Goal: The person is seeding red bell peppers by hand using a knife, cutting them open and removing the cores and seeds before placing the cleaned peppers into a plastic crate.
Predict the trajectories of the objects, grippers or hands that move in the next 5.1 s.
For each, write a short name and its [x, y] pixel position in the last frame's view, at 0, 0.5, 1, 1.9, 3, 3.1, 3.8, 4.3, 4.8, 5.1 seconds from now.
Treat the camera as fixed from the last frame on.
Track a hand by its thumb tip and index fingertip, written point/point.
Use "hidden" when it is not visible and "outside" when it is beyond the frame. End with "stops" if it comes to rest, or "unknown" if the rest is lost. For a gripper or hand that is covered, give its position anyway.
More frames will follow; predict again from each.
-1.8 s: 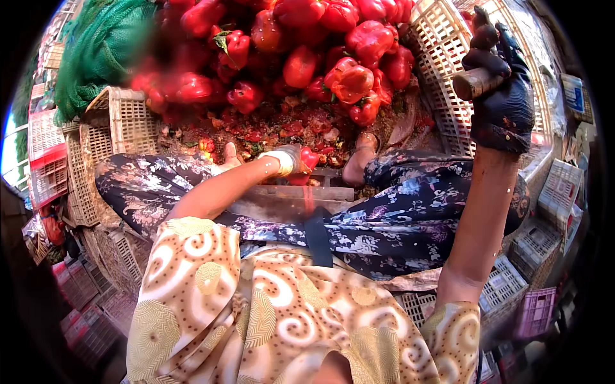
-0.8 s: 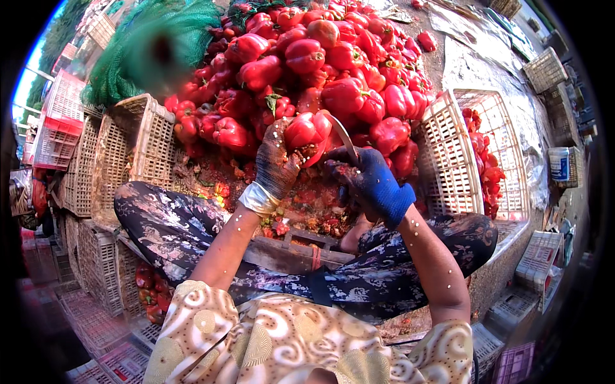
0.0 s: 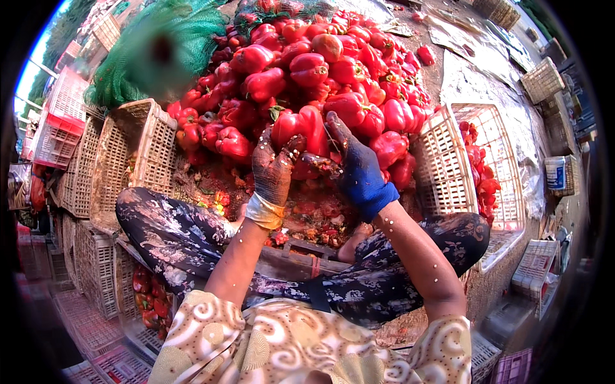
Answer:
curved knife with wooden handle: [338, 161] [360, 152] [373, 142] [362, 158] [338, 168] [349, 153] [482, 194] [460, 190] [430, 175] [384, 177]
red bell pepper: [301, 134] [321, 152] [337, 127] [324, 133] [314, 190] [323, 182] hidden hidden hidden hidden
orange-red wrinkled bell pepper: [370, 180] [370, 180] [370, 180] [370, 180] [370, 180] [370, 180] [370, 180] [371, 178] [361, 172] [362, 155]
left hand: [301, 139]/[289, 121] [297, 134]/[311, 121] [315, 154]/[306, 132] [307, 147]/[317, 149] [304, 183]/[292, 153] [280, 174]/[269, 154] [152, 112]/[144, 101] [369, 182]/[357, 157] [356, 176]/[346, 156] [356, 162]/[341, 140]
right hand: [321, 155]/[333, 117] [337, 148]/[332, 158] [340, 140]/[346, 128] [324, 163]/[337, 139] [330, 182]/[324, 159] [338, 172]/[334, 151] [504, 181]/[494, 167] [480, 158]/[470, 143] [412, 163]/[404, 163] [369, 183]/[367, 185]

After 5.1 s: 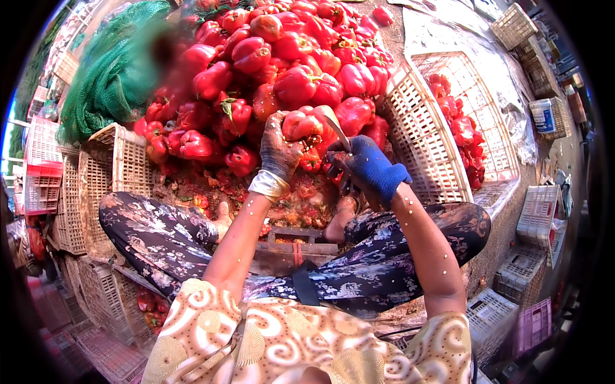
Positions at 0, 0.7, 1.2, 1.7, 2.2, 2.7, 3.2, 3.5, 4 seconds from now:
curved knife with wooden handle: [347, 146] [338, 139] [339, 122] [351, 114] [336, 131] [349, 136] [452, 129] [443, 139] [426, 137]
orange-red wrinkled bell pepper: [307, 128] [253, 112] [279, 131] [280, 110] [275, 112] [288, 117] [450, 77] hidden hidden
left hand: [314, 137]/[294, 118] [248, 119]/[242, 102] [278, 132]/[277, 116] [246, 112]/[262, 97] [300, 152]/[295, 113] [298, 136]/[309, 122] [234, 129]/[237, 120] [122, 135]/[124, 129] [248, 156]/[254, 134]
right hand: [331, 157]/[331, 159] [311, 155]/[313, 144] [303, 134]/[301, 105] [320, 125]/[310, 118] [299, 137]/[308, 92] [309, 140]/[318, 97] [449, 87]/[445, 89] [476, 116]/[463, 105] [452, 92]/[433, 76]

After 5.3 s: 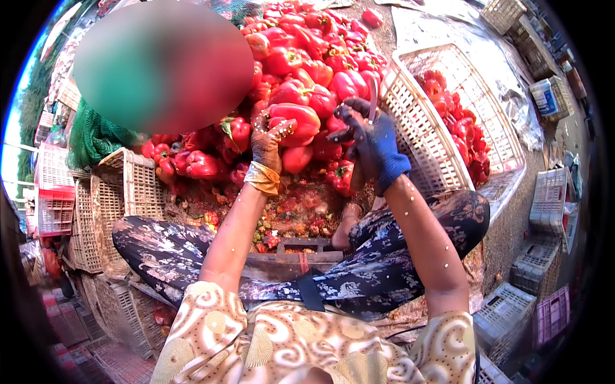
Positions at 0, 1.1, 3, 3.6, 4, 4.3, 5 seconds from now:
curved knife with wooden handle: [370, 125] [321, 134] [320, 133] [297, 151] [303, 150] [301, 153] [326, 127]
red bell pepper: [293, 125] [261, 128] [254, 143] [247, 150] [268, 173] [272, 172] [268, 118]
left hand: [294, 125]/[280, 109] [280, 148]/[253, 117] [244, 145]/[268, 134] [250, 148]/[247, 133] [274, 168]/[260, 143] [269, 169]/[253, 142] [247, 138]/[261, 127]
right hand: [342, 109]/[343, 106] [293, 144]/[295, 112] [291, 148]/[283, 139] [267, 169]/[270, 130] [281, 180]/[273, 143] [288, 171]/[283, 143] [286, 127]/[304, 82]

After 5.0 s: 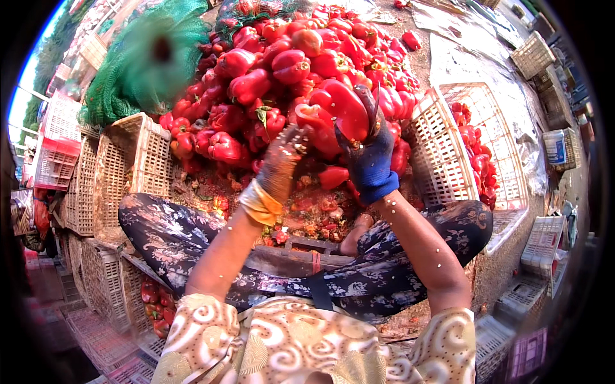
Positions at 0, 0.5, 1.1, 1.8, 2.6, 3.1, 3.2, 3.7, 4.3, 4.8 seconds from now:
curved knife with wooden handle: [371, 136] [377, 140] [379, 163] [486, 179] [434, 161] [364, 154] [360, 153] [340, 191] [363, 149] [373, 141]
red bell pepper: [334, 115] [341, 126] [353, 124] hidden hidden hidden hidden hidden hidden hidden
red bell pepper: hidden hidden hidden [365, 187] [347, 167] [335, 141] [331, 140] [292, 116] [322, 148] [330, 118]
left hand: [291, 130]/[303, 122] [336, 145]/[333, 134] [314, 137]/[318, 122] [364, 192]/[368, 170] [347, 179]/[338, 155] [345, 153]/[324, 126] [340, 148]/[319, 126] [271, 104]/[276, 107] [303, 131]/[313, 123] [294, 130]/[309, 123]
right hand: [334, 128]/[360, 90] [349, 131]/[356, 113] [363, 137]/[351, 142] [512, 161]/[497, 139] [433, 131]/[415, 128] [349, 161]/[347, 172] [344, 161]/[342, 173] [325, 194]/[326, 194] [335, 149]/[331, 141] [340, 140]/[340, 124]

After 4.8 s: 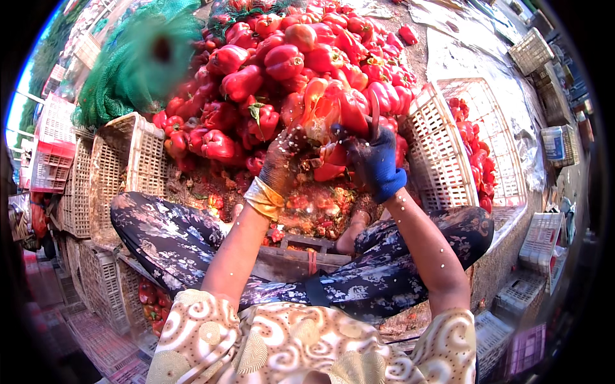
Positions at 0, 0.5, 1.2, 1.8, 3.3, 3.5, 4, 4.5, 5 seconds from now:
curved knife with wooden handle: [374, 139] [336, 170] [358, 147] [434, 140] [378, 165] [364, 164] [345, 189] [354, 152] [364, 154]
red bell pepper: [329, 115] [301, 130] [317, 179] [372, 137] hidden hidden hidden hidden hidden
smooth oblong red bell pepper: [330, 171] [330, 171] [330, 171] [330, 171] [330, 163] [337, 156] [307, 134] [327, 139] [331, 146]
left hand: [291, 128]/[307, 119] [291, 133]/[295, 125] [314, 178]/[308, 149] [196, 141]/[192, 126] [337, 174]/[327, 148] [343, 170]/[334, 141] [313, 137]/[299, 116] [327, 139]/[325, 125] [332, 138]/[332, 123]
right hand: [340, 138]/[340, 122] [322, 173]/[316, 143] [336, 163]/[333, 144] [404, 125]/[417, 109] [360, 164]/[356, 175] [347, 170]/[345, 181] [329, 197]/[330, 207] [328, 158]/[338, 133] [337, 157]/[334, 155]

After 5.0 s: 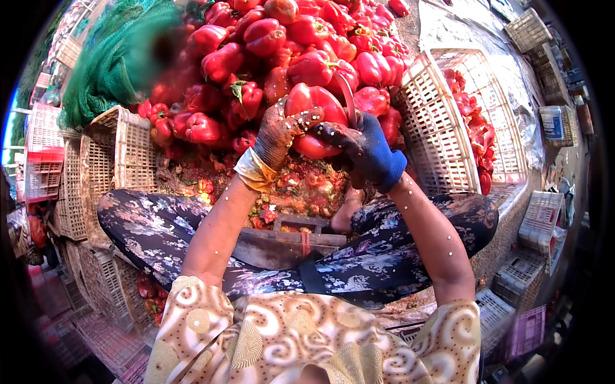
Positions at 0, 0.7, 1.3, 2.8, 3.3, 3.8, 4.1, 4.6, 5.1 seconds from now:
curved knife with wooden handle: [353, 126] [372, 110] [358, 113] [356, 104] [392, 103] [354, 125] [359, 124] [352, 141] [340, 157]
smooth oblong red bell pepper: [315, 119] [323, 82] [291, 110] [299, 93] [348, 73] [318, 92] [320, 97] [314, 111] [305, 118]
left hand: [316, 111]/[315, 95] [289, 87]/[299, 82] [291, 106]/[288, 92] [313, 128]/[315, 116] [248, 131]/[236, 117] [314, 120]/[315, 115] [317, 135]/[300, 108] [304, 120]/[298, 105] [300, 116]/[295, 112]
right hand: [322, 130]/[320, 129] [335, 105]/[334, 103] [319, 118]/[321, 93] [325, 101]/[337, 83] [364, 91]/[358, 96] [338, 108]/[327, 113] [335, 116]/[328, 114] [340, 115]/[324, 115] [336, 121]/[316, 122]

